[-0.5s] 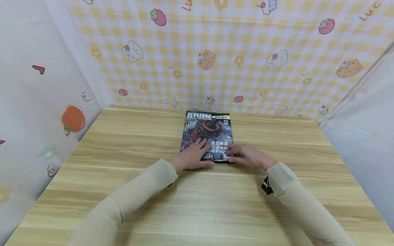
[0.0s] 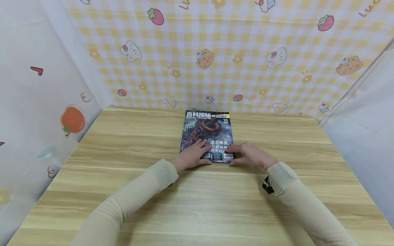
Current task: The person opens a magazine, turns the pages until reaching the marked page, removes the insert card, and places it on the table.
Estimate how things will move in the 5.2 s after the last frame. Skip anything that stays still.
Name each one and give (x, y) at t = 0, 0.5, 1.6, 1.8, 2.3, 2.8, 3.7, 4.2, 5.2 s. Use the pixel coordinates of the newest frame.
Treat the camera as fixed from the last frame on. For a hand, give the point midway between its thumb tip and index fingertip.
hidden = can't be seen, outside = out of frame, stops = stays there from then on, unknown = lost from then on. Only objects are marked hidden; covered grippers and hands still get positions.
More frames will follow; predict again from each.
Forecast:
science magazine with dark cover: (207, 136) (208, 136) (208, 136) (208, 136) (208, 136) (208, 136) (203, 135) (194, 134) (182, 133)
right hand: (225, 158) (227, 157) (227, 155) (227, 155) (228, 151) (230, 150) (223, 158) stops

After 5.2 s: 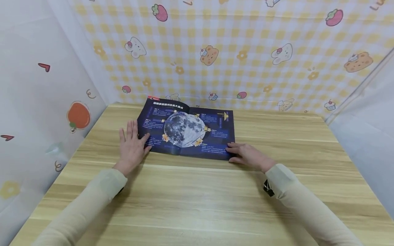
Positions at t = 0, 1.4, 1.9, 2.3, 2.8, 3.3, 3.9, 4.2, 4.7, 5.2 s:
left hand: (146, 140) (160, 141) (172, 138) (206, 151) (226, 153) (225, 147) (223, 142) (223, 148) (213, 146) (208, 148)
right hand: (225, 155) (229, 154) (231, 155) (230, 154) (231, 154) (235, 153) (228, 157) stops

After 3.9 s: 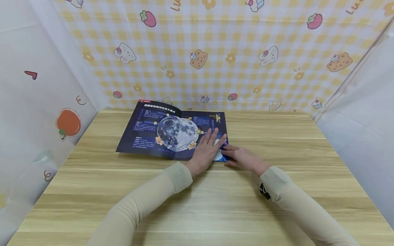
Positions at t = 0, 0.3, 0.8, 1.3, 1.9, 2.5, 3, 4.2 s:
left hand: (216, 143) (216, 149) (206, 148) (201, 150) (179, 145) (163, 145) (165, 144) (216, 148)
right hand: (221, 158) (221, 157) (221, 158) (221, 157) (220, 157) (221, 157) (222, 156) (226, 149)

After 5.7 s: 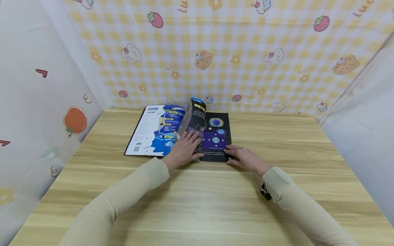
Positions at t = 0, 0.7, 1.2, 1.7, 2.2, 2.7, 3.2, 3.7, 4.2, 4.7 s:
left hand: (200, 148) (181, 144) (163, 143) (171, 147) (173, 145) (203, 152) (222, 151) (215, 140) (213, 146) (207, 148)
right hand: (224, 157) (224, 157) (224, 157) (226, 156) (228, 156) (228, 154) (228, 152) (228, 148) (222, 157) (222, 158)

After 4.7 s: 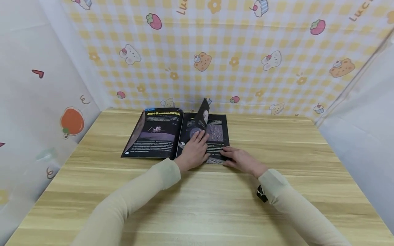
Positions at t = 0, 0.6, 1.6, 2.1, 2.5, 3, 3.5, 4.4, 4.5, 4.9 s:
left hand: (205, 150) (179, 143) (162, 145) (165, 144) (183, 146) (217, 150) (214, 142) (210, 149) (207, 149) (197, 147)
right hand: (220, 159) (220, 158) (224, 159) (225, 154) (225, 151) (225, 151) (227, 148) (221, 157) stops

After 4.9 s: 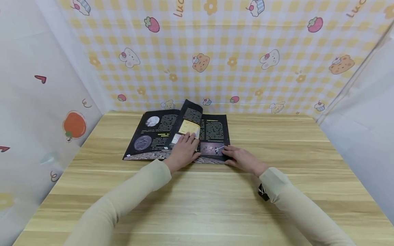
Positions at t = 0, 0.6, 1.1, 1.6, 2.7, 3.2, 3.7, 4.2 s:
left hand: (197, 147) (169, 146) (161, 148) (174, 147) (215, 144) (215, 146) (200, 144) (185, 145)
right hand: (222, 157) (221, 158) (223, 157) (226, 159) (227, 152) (221, 157) stops

